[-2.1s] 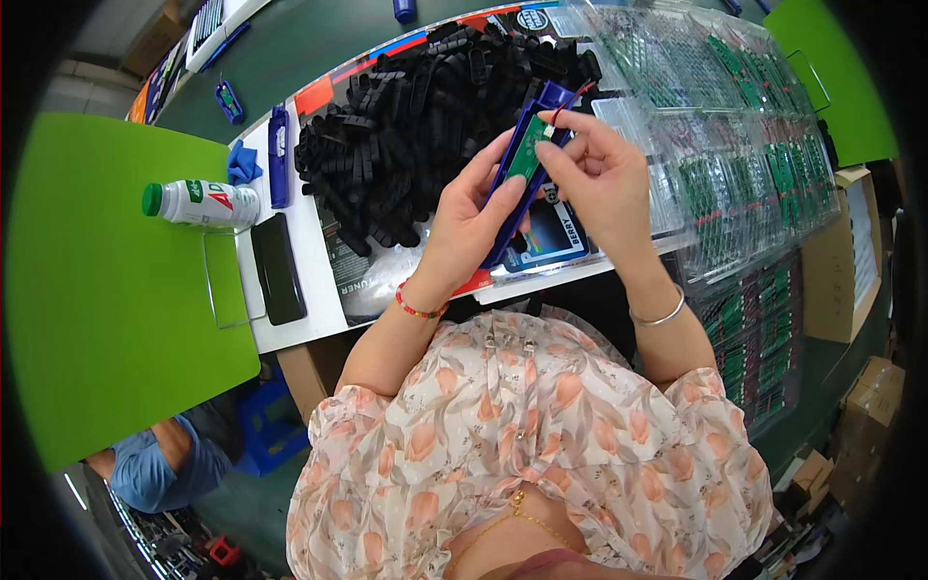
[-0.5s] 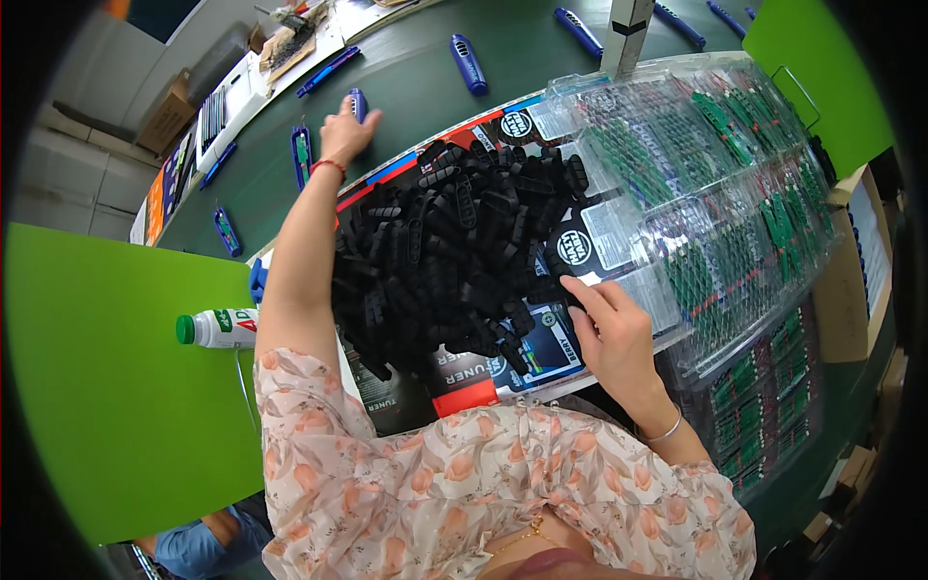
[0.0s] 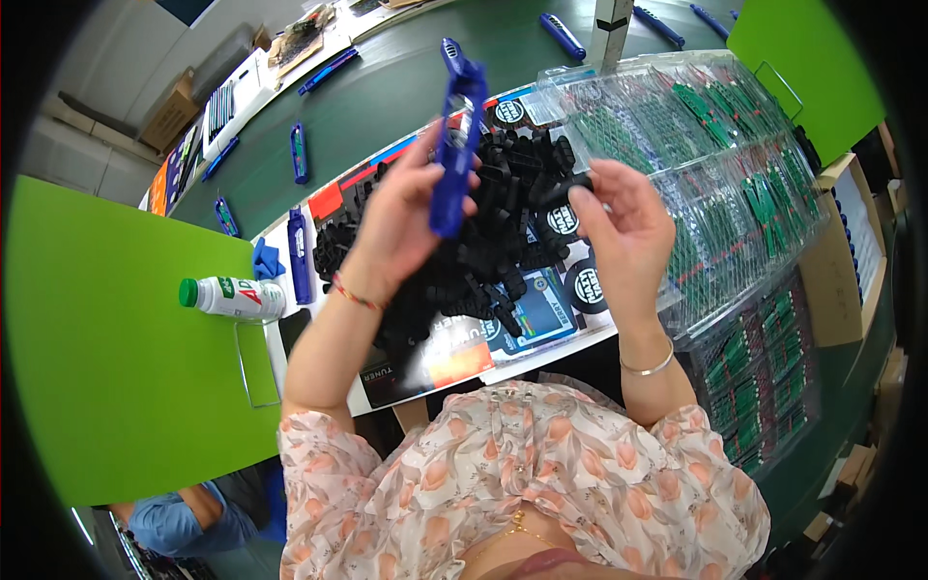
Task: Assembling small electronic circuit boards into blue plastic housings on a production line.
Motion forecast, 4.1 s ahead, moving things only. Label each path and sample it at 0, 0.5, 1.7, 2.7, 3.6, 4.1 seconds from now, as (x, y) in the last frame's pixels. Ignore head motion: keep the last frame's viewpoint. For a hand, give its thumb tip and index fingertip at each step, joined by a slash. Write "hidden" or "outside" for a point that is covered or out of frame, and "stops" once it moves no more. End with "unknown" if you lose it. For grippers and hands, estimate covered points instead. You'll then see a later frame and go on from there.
blue plastic housing: (457, 151) (532, 263) (553, 268) (522, 275) (516, 288) (511, 296)
green circuit board with wires: hidden hidden hidden (574, 243) (525, 276) (516, 271)
black rubber button strip: (563, 188) (536, 225) (544, 237) (531, 236) hidden hidden
left hand: (441, 169)/(448, 121) (509, 254)/(516, 218) (519, 265)/(525, 222) (504, 263)/(513, 223) (509, 280)/(513, 236) (519, 285)/(510, 235)
right hand: (575, 194)/(582, 169) (546, 227)/(550, 207) (753, 180)/(752, 173) (619, 205)/(620, 177) (544, 256)/(538, 232) (526, 263)/(544, 210)

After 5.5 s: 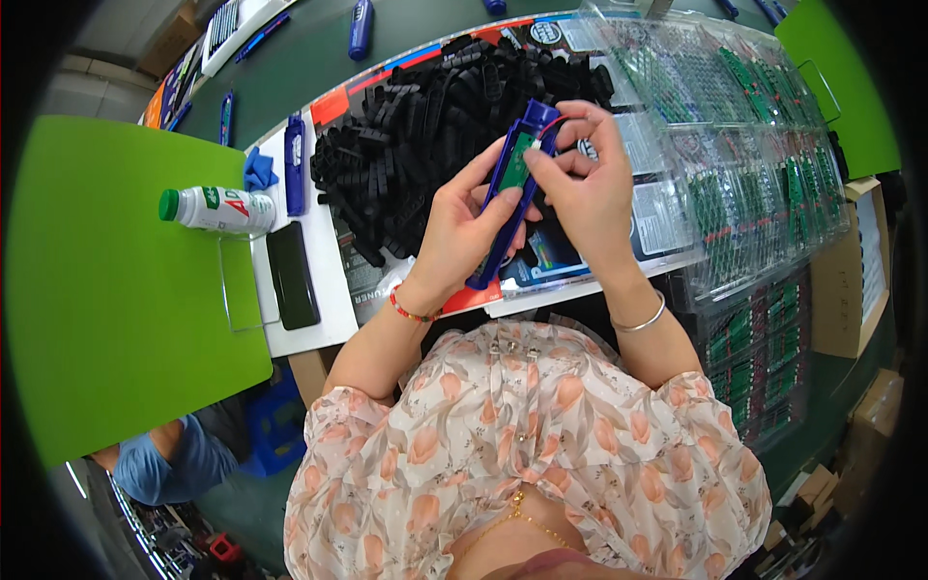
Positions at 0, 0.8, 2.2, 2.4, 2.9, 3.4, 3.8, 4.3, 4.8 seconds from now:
blue plastic housing: (512, 193) (468, 205) (486, 178) (487, 178) (481, 183) (481, 180) (606, 177) (608, 146) (609, 141)
blue plastic housing: (361, 29) (361, 29) (361, 29) (361, 29) (361, 29) (361, 29) (361, 29) (267, 52) (438, 129)
green circuit board with wires: (512, 180) (500, 196) (496, 178) (497, 178) (499, 179) (497, 173) (613, 176) (598, 142) (607, 149)
left hand: (521, 193)/(515, 139) (510, 193)/(511, 139) (492, 194)/(505, 186) (495, 194)/(508, 183) (496, 201)/(506, 182) (501, 192)/(515, 185) (308, 61)/(306, 53) (280, 76)/(264, 61) (413, 138)/(447, 121)
right hand: (536, 153)/(561, 111) (534, 153)/(533, 136) (510, 160)/(517, 135) (520, 148)/(522, 139) (521, 145)/(515, 141) (512, 152)/(512, 136) (619, 148)/(628, 117) (599, 143)/(603, 124) (578, 161)/(574, 147)

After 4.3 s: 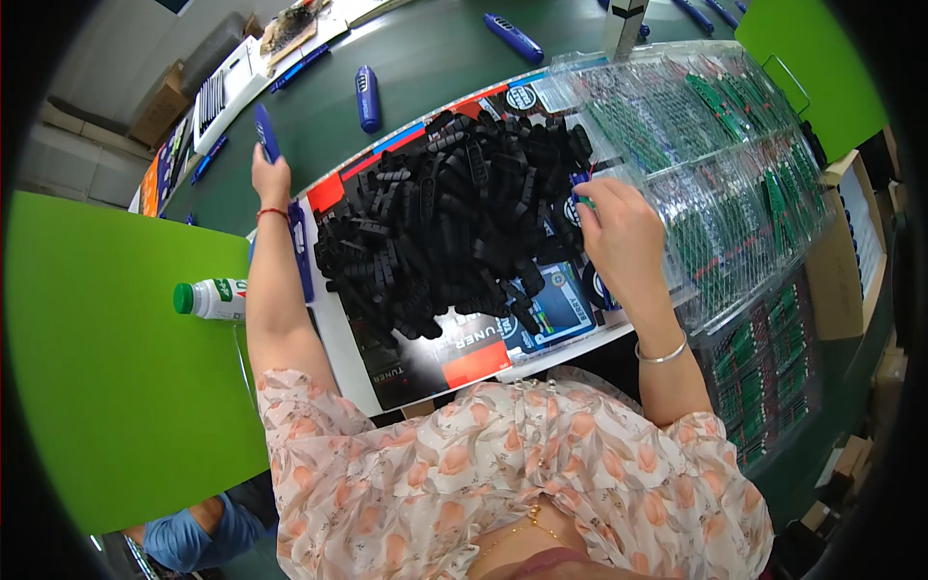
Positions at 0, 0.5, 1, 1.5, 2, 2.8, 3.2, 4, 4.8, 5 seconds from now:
blue plastic housing: (267, 136) (434, 254) (508, 285) (503, 287) (523, 287) (580, 284) (583, 279) (527, 273) (526, 278) (523, 282)
green circuit board with wires: (586, 210) (595, 218) (604, 226) stops
green circuit board with wires: hidden hidden hidden hidden hidden hidden hidden (568, 260) (527, 269) (523, 252)
black rubber button strip: hidden (556, 221) (540, 245) (542, 246) (528, 246) (554, 251) (567, 245) (531, 236) hidden hidden
left hand: (278, 152)/(262, 137) (417, 228)/(446, 207) (490, 270)/(503, 246) (493, 272)/(491, 234) (516, 280)/(507, 234) (547, 277)/(538, 230) (561, 274)/(550, 224) (503, 252)/(514, 217) (510, 266)/(517, 225) (525, 276)/(517, 229)
right hand: (587, 208)/(589, 188) (570, 226)/(565, 214) (550, 252)/(547, 235) (544, 262)/(546, 231) (531, 256)/(536, 237) (564, 251)/(579, 185) (777, 185)/(787, 187) (605, 236)/(609, 203) (541, 254)/(543, 224) (534, 255)/(546, 213)

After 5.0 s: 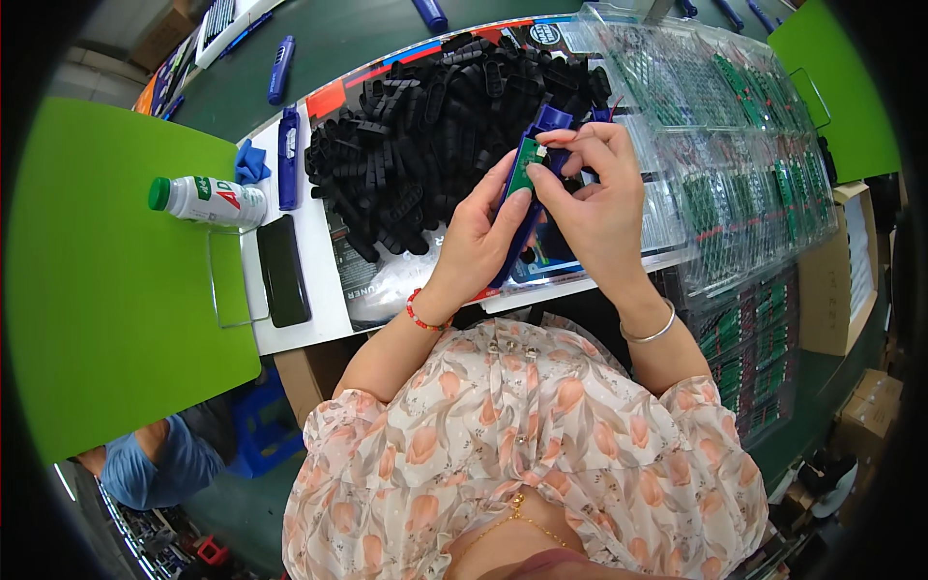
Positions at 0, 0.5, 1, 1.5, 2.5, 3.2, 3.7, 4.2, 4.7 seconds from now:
blue plastic housing: (526, 196) (517, 191) (521, 193) (506, 185) (272, 79) stops
blue plastic housing: (281, 70) (281, 70) (281, 70) (281, 70) (234, 97) (419, 52) (502, 178) (501, 186) (497, 186)
green circuit board with wires: (522, 180) (518, 177) (519, 179) (507, 168) (273, 77) stops
black rubber button strip: hidden hidden hidden hidden hidden hidden (592, 90) (535, 180) (511, 161)
left hand: (526, 199)/(521, 152) (522, 197)/(508, 145) (521, 199)/(510, 147) (511, 183)/(502, 131) (241, 103)/(230, 98) (387, 49)/(421, 42) (475, 175)/(492, 149) (493, 187)/(500, 154) (486, 190)/(493, 151)
right hand: (539, 176)/(557, 132) (536, 164)/(547, 145) (531, 163)/(550, 126) (514, 147)/(526, 123) (629, 183)/(630, 163) (583, 111)/(580, 102) (599, 99)/(595, 85) (551, 186)/(537, 161) (518, 162)/(517, 149)

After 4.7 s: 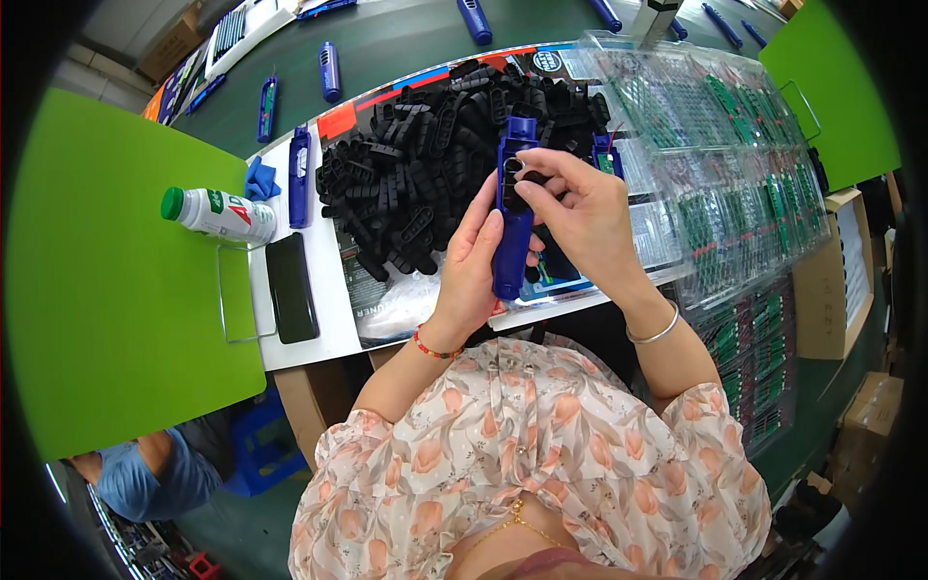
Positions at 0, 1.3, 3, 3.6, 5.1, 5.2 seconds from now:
blue plastic housing: (513, 207) (562, 195) (455, 195) (451, 183) (268, 85) (268, 85)
blue plastic housing: (329, 71) (329, 71) (329, 71) (329, 71) (243, 107) (237, 85)
green circuit board with wires: hidden (725, 85) (443, 213) (449, 171) (268, 83) (268, 83)
black rubber button strip: (519, 184) (535, 184) (489, 162) hidden hidden hidden
left hand: (495, 212)/(500, 175) (537, 210)/(528, 167) (460, 183)/(477, 151) (482, 191)/(475, 151) (251, 122)/(237, 112) (258, 96)/(241, 85)
right hand: (526, 185)/(525, 173) (715, 83)/(717, 81) (514, 162)/(509, 132) (491, 171)/(497, 114) (607, 134)/(608, 125) (605, 91)/(605, 86)

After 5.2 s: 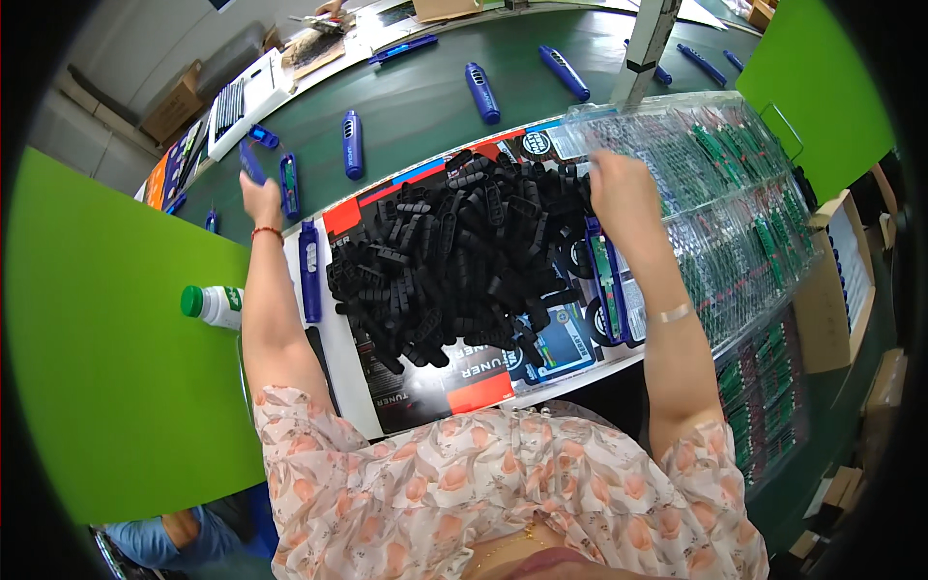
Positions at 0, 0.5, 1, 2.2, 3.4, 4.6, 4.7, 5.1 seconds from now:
blue plastic housing: (252, 164) (478, 233) (521, 281) (502, 284) (488, 281) (349, 151) (334, 149) (324, 169)
blue plastic housing: (352, 144) (352, 144) (352, 144) (352, 144) (352, 144) (352, 144) (352, 144) (278, 188)
green circuit board with wires: hidden hidden hidden hidden (491, 294) (347, 140) (332, 141) (324, 165)
black rubber button strip: hidden (574, 169) (526, 253) (503, 262) (488, 255) hidden hidden hidden
left hand: (272, 175)/(255, 163) (451, 238)/(466, 192) (505, 279)/(513, 237) (504, 276)/(499, 243) (464, 277)/(473, 236) (350, 150)/(344, 130) (330, 146)/(327, 131) (298, 162)/(286, 158)
right hand: (600, 174)/(599, 168) (576, 167)/(575, 164) (534, 244)/(531, 232) (706, 140)/(704, 137) (510, 258)/(496, 232) (505, 233)/(501, 200) (538, 241)/(530, 217) (588, 249)/(584, 234)

